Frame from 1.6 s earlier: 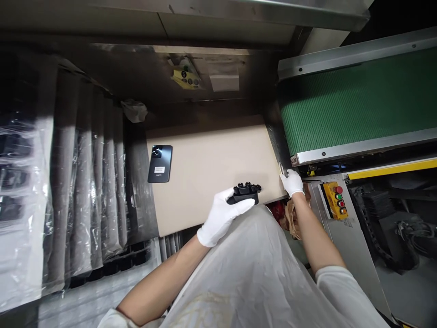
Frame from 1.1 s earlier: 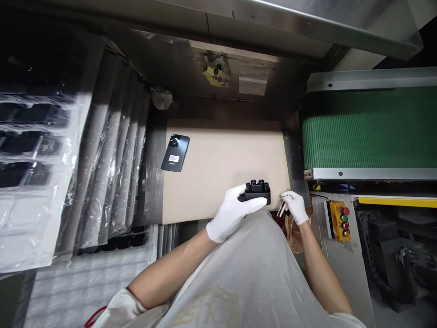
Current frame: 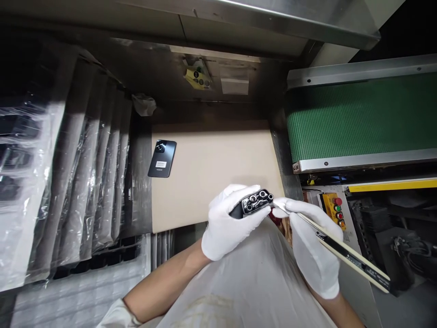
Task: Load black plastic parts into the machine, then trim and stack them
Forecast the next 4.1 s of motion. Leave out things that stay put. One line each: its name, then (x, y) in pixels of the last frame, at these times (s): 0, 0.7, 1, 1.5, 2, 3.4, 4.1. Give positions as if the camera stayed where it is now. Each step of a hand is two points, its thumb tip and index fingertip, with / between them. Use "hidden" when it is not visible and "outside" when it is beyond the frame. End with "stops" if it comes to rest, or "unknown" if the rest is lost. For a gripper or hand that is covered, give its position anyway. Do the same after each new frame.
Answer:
cream utility knife: (338, 249) (320, 227) (315, 218) (321, 231) (297, 185) (283, 175) (283, 175)
black plastic part: (253, 203) (249, 203) (249, 202) (251, 205) (241, 190) (254, 214) (237, 173)
black plastic part: hidden hidden hidden hidden hidden (270, 196) (264, 178)
left hand: (264, 204)/(260, 192) (264, 203)/(257, 190) (262, 203)/(256, 189) (256, 203)/(255, 189) (246, 180)/(251, 187) (257, 210)/(267, 202) (236, 178)/(238, 176)
right hand: (292, 218)/(287, 205) (288, 211)/(281, 203) (291, 204)/(284, 199) (280, 209)/(276, 201) (280, 189)/(283, 198) (272, 194)/(264, 198) (259, 180)/(262, 176)

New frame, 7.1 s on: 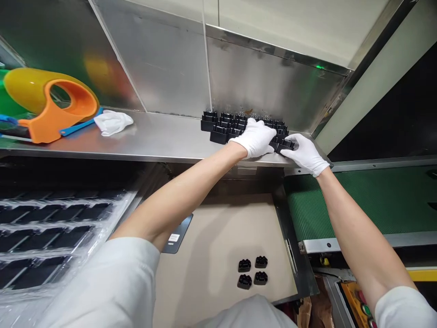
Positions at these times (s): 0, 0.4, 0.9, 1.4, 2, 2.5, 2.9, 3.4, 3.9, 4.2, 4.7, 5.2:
black plastic part: (274, 143) (267, 182) (250, 237) stops
black plastic part: (288, 145) (298, 174) (260, 239) stops
black plastic part: (235, 136) (235, 136) (235, 136) (235, 136) (250, 149) (246, 217) (246, 222) (247, 229) stops
black plastic part: (251, 138) (251, 138) (251, 138) (251, 138) (265, 151) (263, 216) (259, 229) stops
black plastic part: hidden hidden hidden hidden hidden hidden hidden hidden (199, 122) (177, 132) (226, 211) (274, 220)
left hand: (273, 150)/(270, 141) (268, 190)/(266, 182) (249, 240)/(251, 235) (226, 153)/(229, 137) (247, 154)/(250, 141) (248, 220)/(247, 217) unknown
right hand: (281, 152)/(284, 142) (284, 187)/(288, 176) (261, 242)/(257, 236) (261, 164)/(256, 156) (261, 154)/(265, 143) (261, 220)/(261, 214) (261, 227)/(257, 224) (227, 135)/(224, 128) (203, 123)/(208, 119) (180, 135)/(185, 126) (219, 216)/(223, 213) (268, 219)/(274, 215)

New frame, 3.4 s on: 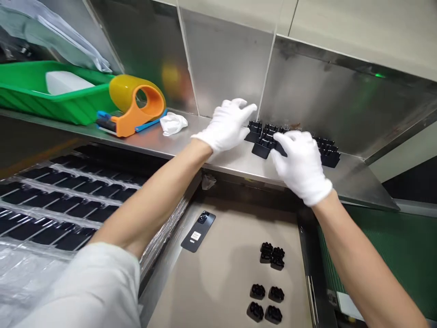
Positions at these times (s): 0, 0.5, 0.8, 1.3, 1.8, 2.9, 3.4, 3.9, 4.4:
black plastic part: hidden hidden hidden (248, 130) hidden (267, 240) stops
black plastic part: hidden (246, 133) (225, 142) (259, 237) (303, 253) (279, 245) stops
black plastic part: (262, 148) (262, 148) (262, 148) (262, 148) (262, 148) (262, 148) (260, 150) (266, 154) (289, 164)
left hand: (246, 131)/(255, 111) (241, 128)/(250, 128) (238, 121)/(250, 118) (252, 132)/(256, 126) unknown
right hand: (276, 153)/(272, 144) (247, 134)/(252, 129) (226, 144)/(231, 135) (251, 241)/(254, 237) (296, 251)/(302, 245) (292, 208)/(286, 198) (257, 153)/(265, 147) (263, 159)/(266, 148) (288, 166)/(293, 157)

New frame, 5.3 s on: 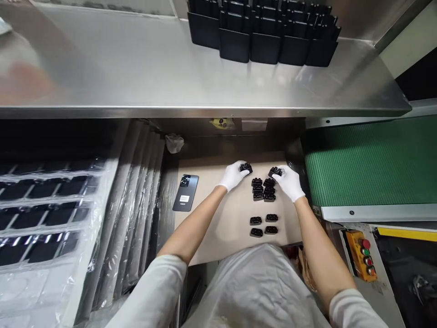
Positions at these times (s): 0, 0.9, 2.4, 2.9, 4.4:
black plastic part: (245, 168) (257, 176) stops
black plastic part: hidden hidden outside outside (227, 240)
black plastic part: hidden hidden outside outside (265, 259)
left hand: (249, 171)/(247, 163) (242, 193)/(238, 186) outside outside (233, 237)/(230, 230)
right hand: (273, 175)/(275, 170) (287, 229)/(284, 219) outside outside (252, 241)/(252, 233)

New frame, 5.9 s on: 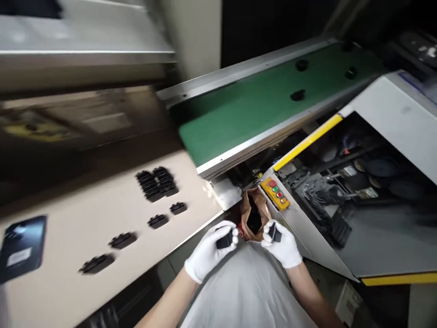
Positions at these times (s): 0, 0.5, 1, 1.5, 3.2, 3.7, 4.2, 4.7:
black plastic part: (225, 240) (359, 162) (357, 165) (350, 169) hidden hidden hidden hidden
black plastic part: (274, 234) (393, 189) (376, 190) (374, 191) hidden hidden hidden hidden
black plastic part: (97, 264) (97, 264) (97, 264) (97, 264) (97, 264) (97, 264) (80, 272) (147, 282)
left hand: (230, 228)/(230, 228) (371, 171)/(359, 169) (367, 173)/(359, 171) (360, 176)/(354, 174) (275, 222)/(268, 229) (143, 272)/(137, 269) (98, 266)/(82, 275) (154, 291)/(152, 283)
right hand: (274, 224)/(268, 228) (381, 183)/(381, 186) (366, 184)/(367, 186) (364, 185)/(367, 188) (293, 211)/(295, 198) (272, 194)/(272, 191) (232, 238)/(235, 233) (226, 212)/(230, 215)

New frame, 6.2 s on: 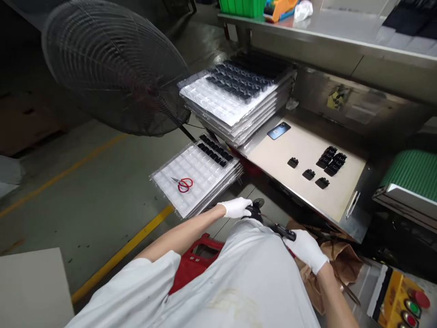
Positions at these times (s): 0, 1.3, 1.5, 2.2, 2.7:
black plastic part: (293, 162) (293, 162) (293, 162) (290, 165) (254, 188)
black air blow gun: (285, 232) (272, 197) (276, 199) (310, 230) (298, 218)
right hand: (285, 239)/(286, 245) (266, 186)/(268, 183) (272, 197)/(271, 197) (304, 227)/(302, 226) (295, 220)/(298, 228)

